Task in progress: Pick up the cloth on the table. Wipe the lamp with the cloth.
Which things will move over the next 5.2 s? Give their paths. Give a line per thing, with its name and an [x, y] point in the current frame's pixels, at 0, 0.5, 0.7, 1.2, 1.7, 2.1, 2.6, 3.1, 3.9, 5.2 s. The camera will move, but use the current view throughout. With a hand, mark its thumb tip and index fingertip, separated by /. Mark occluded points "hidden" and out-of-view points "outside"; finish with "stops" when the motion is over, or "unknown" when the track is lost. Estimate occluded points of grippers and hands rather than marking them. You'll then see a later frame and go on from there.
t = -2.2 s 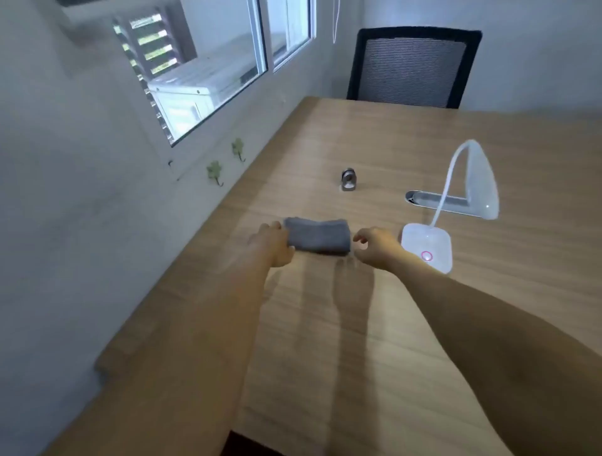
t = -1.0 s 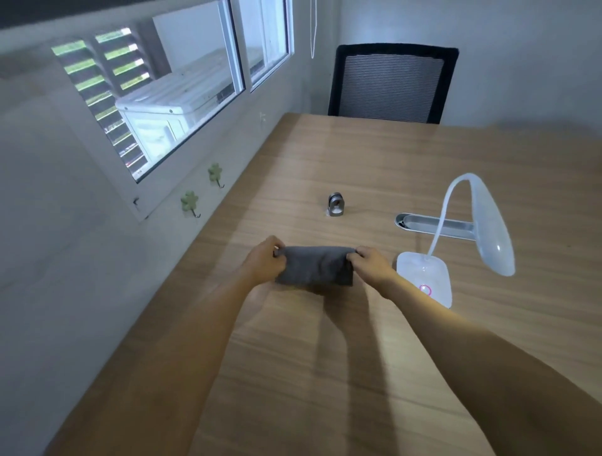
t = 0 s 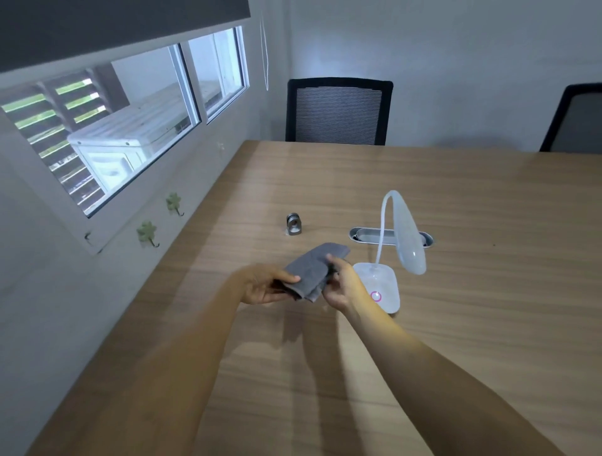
folded gray cloth: [313, 269] [318, 292] [338, 300] [420, 312] [458, 225] [409, 243] [399, 238] [423, 212] [423, 236] [432, 289]
left hand: [300, 281]/[299, 280] [303, 271]/[301, 275] [323, 280]/[320, 281] [369, 267]/[368, 273] [404, 193]/[399, 191] [405, 194]/[399, 192] [401, 196]/[398, 193] [398, 196]/[398, 196] [405, 195]/[401, 194] [399, 195]/[397, 194]
right hand: [323, 254]/[313, 256] [322, 276]/[320, 279] [342, 284]/[339, 286] [434, 289]/[416, 291] [480, 233]/[462, 202] [461, 259]/[422, 248] [449, 245]/[414, 236] [467, 235]/[442, 209] [466, 265]/[438, 241] [446, 283]/[433, 272]

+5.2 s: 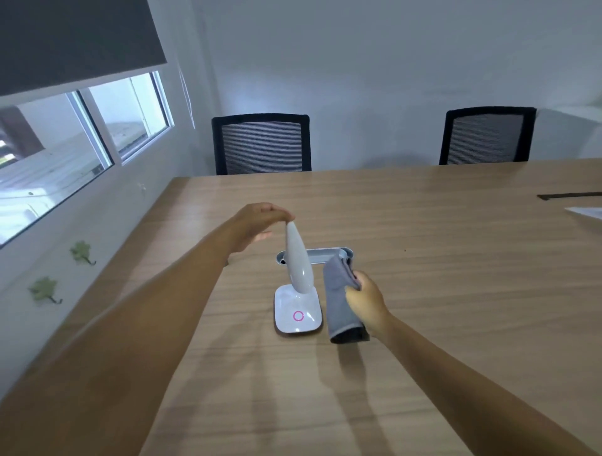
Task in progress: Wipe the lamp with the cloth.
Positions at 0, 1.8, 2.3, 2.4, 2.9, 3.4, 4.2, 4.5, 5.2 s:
folded gray cloth: [341, 300] [287, 302] [256, 302] [240, 310] [263, 323] [338, 300] [289, 340] [295, 311] [310, 315]
right hand: [352, 293]/[342, 283] [294, 317]/[292, 313] [275, 315]/[265, 304] [254, 314]/[251, 303] [262, 308]/[254, 306] [338, 285]/[335, 280] [306, 326]/[288, 329] [312, 311]/[295, 306] [312, 292]/[308, 288]

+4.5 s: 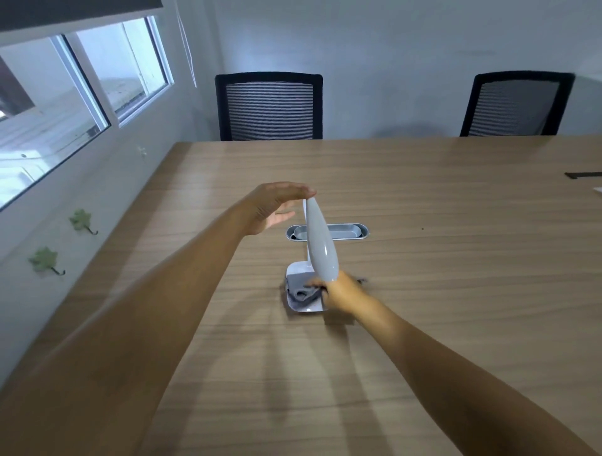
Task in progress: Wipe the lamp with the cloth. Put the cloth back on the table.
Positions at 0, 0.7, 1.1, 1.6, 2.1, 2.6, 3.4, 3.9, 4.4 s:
folded gray cloth: [309, 291] [323, 294] [344, 271] [344, 266] [344, 278] [347, 284] [294, 318] [166, 363] [146, 375]
left hand: [313, 194]/[313, 189] [312, 194]/[313, 189] [312, 196]/[314, 193] [312, 196]/[314, 192] [312, 195]/[313, 191] [311, 194]/[311, 189] [270, 280]/[270, 284] [145, 325]/[144, 318] [149, 329]/[146, 328]
right hand: [327, 291]/[308, 285] [326, 271]/[322, 267] [327, 252]/[321, 257] [329, 240]/[324, 240] [331, 258]/[322, 260] [356, 279]/[358, 265] [304, 311]/[301, 305] [179, 350]/[172, 346] [163, 374]/[167, 378]

